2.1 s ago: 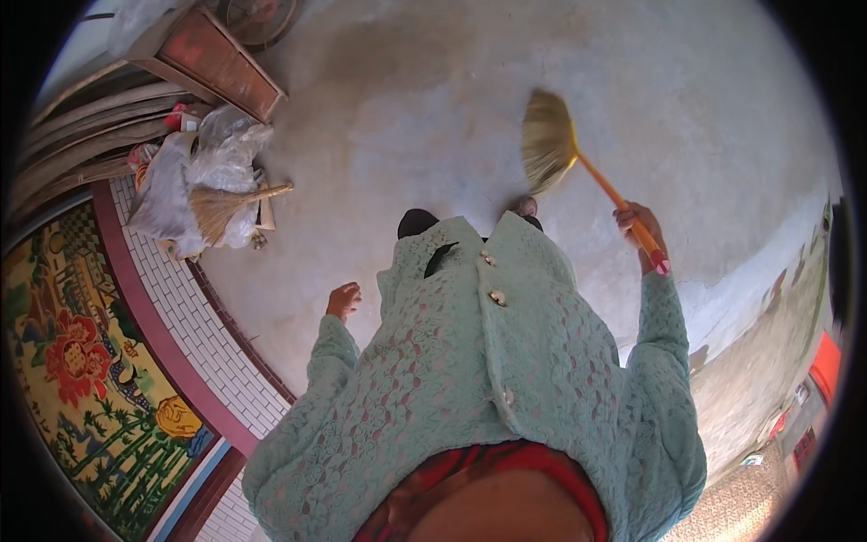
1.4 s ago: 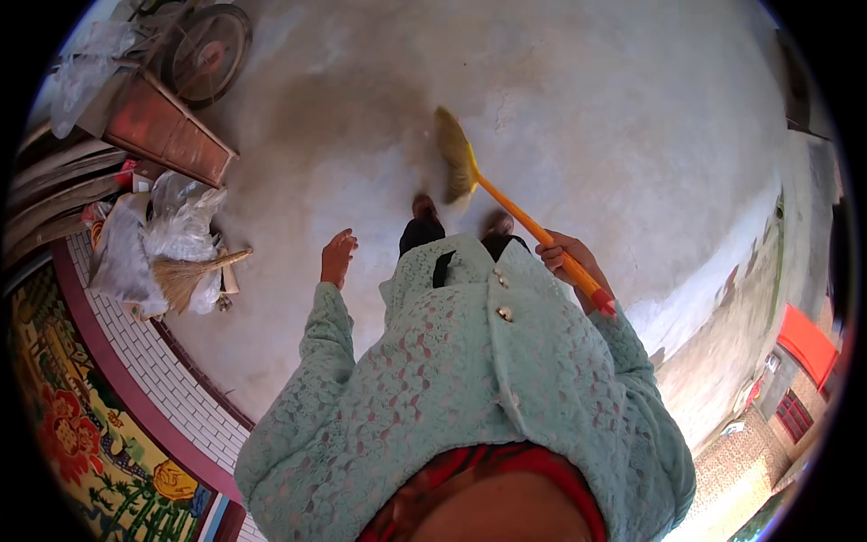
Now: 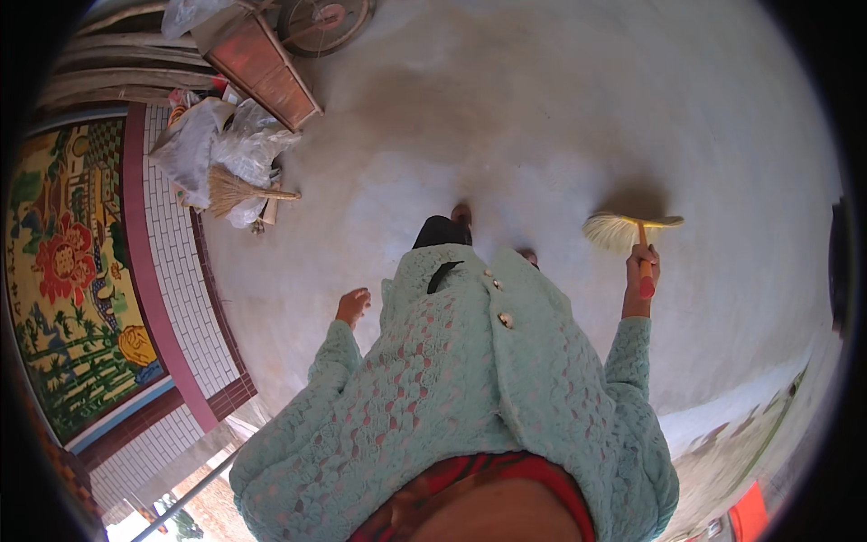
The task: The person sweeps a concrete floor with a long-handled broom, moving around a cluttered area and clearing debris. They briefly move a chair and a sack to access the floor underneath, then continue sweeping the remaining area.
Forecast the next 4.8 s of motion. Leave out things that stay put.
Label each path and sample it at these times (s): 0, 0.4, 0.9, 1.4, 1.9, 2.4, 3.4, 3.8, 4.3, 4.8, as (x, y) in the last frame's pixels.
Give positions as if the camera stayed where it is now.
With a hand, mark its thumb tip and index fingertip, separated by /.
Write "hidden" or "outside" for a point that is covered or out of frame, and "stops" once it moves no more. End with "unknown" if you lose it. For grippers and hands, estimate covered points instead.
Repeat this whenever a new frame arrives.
broom with orange handle: (641, 234) (607, 117) (506, 104) (610, 53) outside (351, 53) outside outside outside outside
left hand: (368, 295)/(369, 291) (408, 273)/(411, 274) (385, 180)/(385, 179) (429, 260)/(433, 262) (424, 192)/(428, 192) (448, 241)/(451, 244) (438, 182)/(440, 189) (457, 225)/(456, 226) (440, 199)/(440, 199) (463, 215)/(464, 214)
right hand: (651, 246)/(649, 247) (615, 188)/(607, 177) (570, 136)/(557, 135) (632, 85)/(622, 79) (506, 13)/(495, 16) (400, 36)/(398, 41) outside outside (513, 8)/(512, 11) outside

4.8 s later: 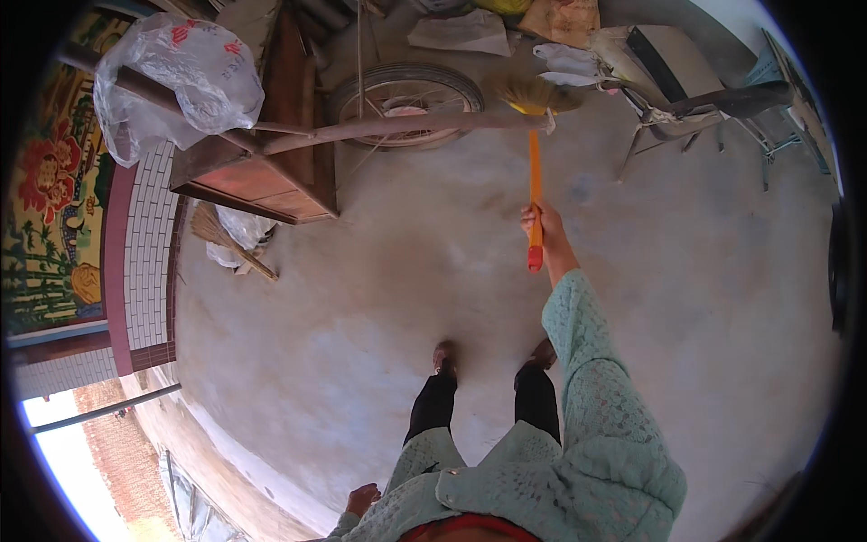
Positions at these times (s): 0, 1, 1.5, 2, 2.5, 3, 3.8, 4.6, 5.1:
broom with orange handle: (535, 156) (499, 302) (555, 315) (629, 407) (514, 362) (666, 395) (655, 284) (736, 239) (690, 206)
metal chair with black backrest: (677, 88) (677, 88) (677, 88) (677, 88) (677, 88) (677, 88) (677, 88) (651, 82) (645, 81)
left hand: (381, 494)/(383, 491) (353, 447)/(356, 442) (349, 431)/(352, 422) (364, 409)/(368, 401) (346, 406)/(348, 397) (399, 366)/(400, 355) (504, 312)/(500, 302) (761, 98)/(750, 65) (742, 91)/(736, 75)
right hand: (538, 203)/(535, 209) (528, 408)/(522, 396) (579, 397)/(577, 395) (608, 512)/(624, 478) (537, 403)/(526, 399) (655, 442)/(654, 440) (664, 334)/(659, 329) (729, 300)/(725, 288) (699, 296)/(689, 275)

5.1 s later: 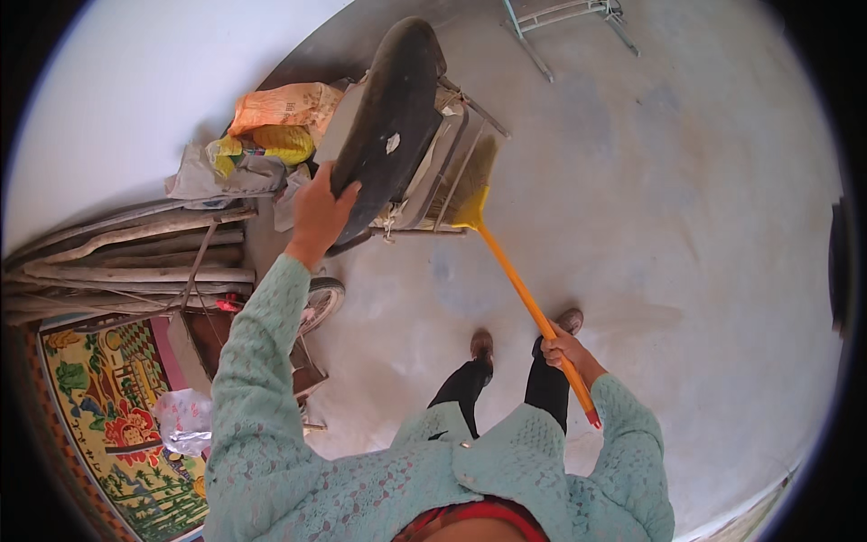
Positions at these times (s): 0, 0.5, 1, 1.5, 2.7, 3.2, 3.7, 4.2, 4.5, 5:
broom with orange handle: (497, 253) (500, 234) (636, 292) (575, 170) (660, 293) (685, 162) (547, 83) (688, 130) (745, 170) (633, 150)
metal chair with black backrest: (400, 149) (402, 142) (396, 142) (397, 136) (395, 136) (365, 113) (387, 113) (396, 123) (416, 117) (410, 116)
left hand: (357, 187)/(341, 173) (353, 187)/(341, 176) (361, 183)/(348, 170) (359, 185)/(346, 176) (354, 191)/(341, 182) (369, 211)/(362, 203) (357, 217)/(350, 204) (345, 222)/(331, 212) (355, 223)/(340, 208) (362, 213)/(340, 201)
right hand: (547, 344)/(540, 317) (537, 296)/(535, 279) (639, 385)/(642, 360) (596, 237)/(593, 225) (666, 373)/(675, 354) (723, 286)/(717, 264) (593, 129)/(589, 124) (713, 186)/(709, 188) (745, 223)/(742, 223) (664, 203)/(656, 201)

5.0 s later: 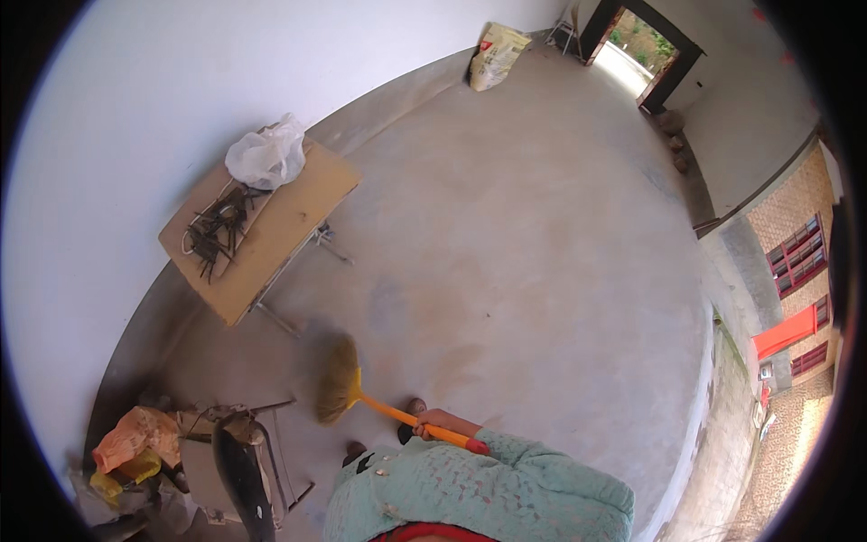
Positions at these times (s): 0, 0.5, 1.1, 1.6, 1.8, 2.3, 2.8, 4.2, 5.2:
broom with orange handle: (377, 405) (461, 372) (423, 351) (453, 315) (463, 285) (422, 236) (379, 226) (391, 267) (431, 235)
left hand: (266, 539)/(248, 538) outside outside outside outside (304, 505)/(284, 506) (306, 455)/(298, 457) (323, 266)/(306, 224) (318, 269)/(306, 227)
right hand: (415, 425)/(411, 423) (491, 402)/(488, 399) (467, 391)/(456, 377) (473, 349)/(471, 342) (482, 319)/(479, 309) (441, 274)/(440, 270) (393, 257)/(390, 255) (428, 295)/(422, 298) (467, 260)/(464, 263)

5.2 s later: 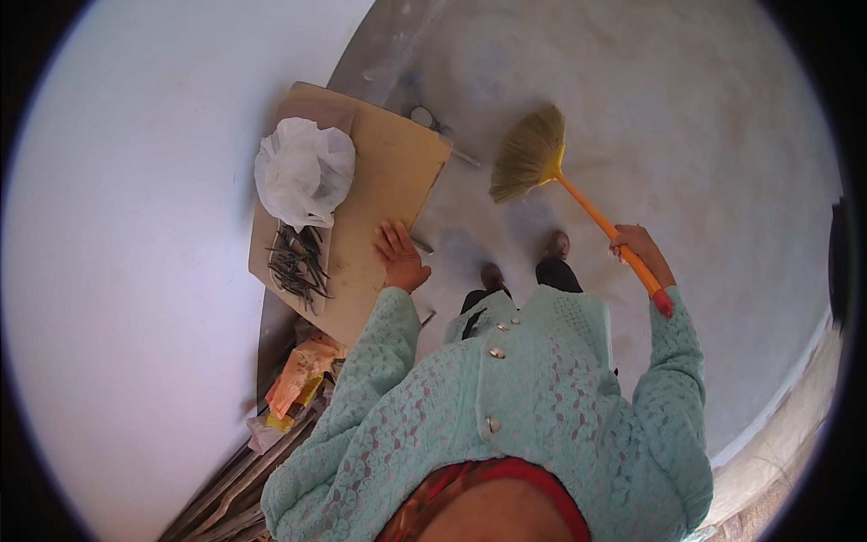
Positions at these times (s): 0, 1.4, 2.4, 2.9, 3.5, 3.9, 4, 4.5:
broom with orange handle: (570, 188) (670, 205) (647, 128) (659, 122) (693, 58) (620, 27) (635, 24) (694, 29)
left hand: (424, 265)/(394, 222) (416, 275)/(385, 227) (410, 272)/(392, 236) (428, 234)/(405, 217) (511, 125)/(501, 110) (517, 62)/(510, 54) (508, 56)/(502, 50) (633, 13)/(628, 17)
right hand: (615, 240)/(611, 239) (678, 295)/(681, 266) (669, 221)/(671, 199) (684, 185)/(680, 174) (714, 120)/(710, 107) (664, 71)/(658, 65) (673, 78)/(669, 73) (688, 55)/(691, 56)

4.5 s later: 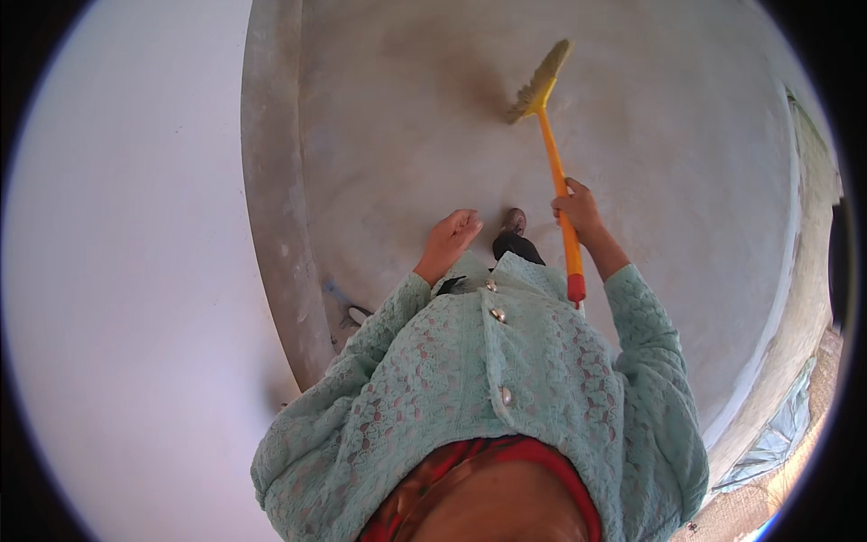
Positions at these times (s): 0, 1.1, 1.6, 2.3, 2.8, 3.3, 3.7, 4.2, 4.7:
broom with orange handle: (549, 140) (494, 105) (361, 195) (405, 49) (371, 49) (345, 173) (377, 120) (479, 17) (380, 46)
left hand: (476, 229)/(473, 223) (466, 203)/(465, 199) (400, 242)/(398, 241) (445, 118)/(442, 116) (395, 56)/(424, 64) (410, 209)/(415, 206) (410, 211)/(415, 208) (395, 167)/(400, 167) (386, 160)/(389, 160)
right hand: (553, 203)/(557, 183) (571, 217)/(566, 213) (625, 217)/(621, 217) (452, 88)/(453, 100) (410, 43)/(404, 50) (399, 136)/(390, 146) (435, 87)/(431, 95) (536, 14)/(525, 17) (446, 28)/(433, 34)

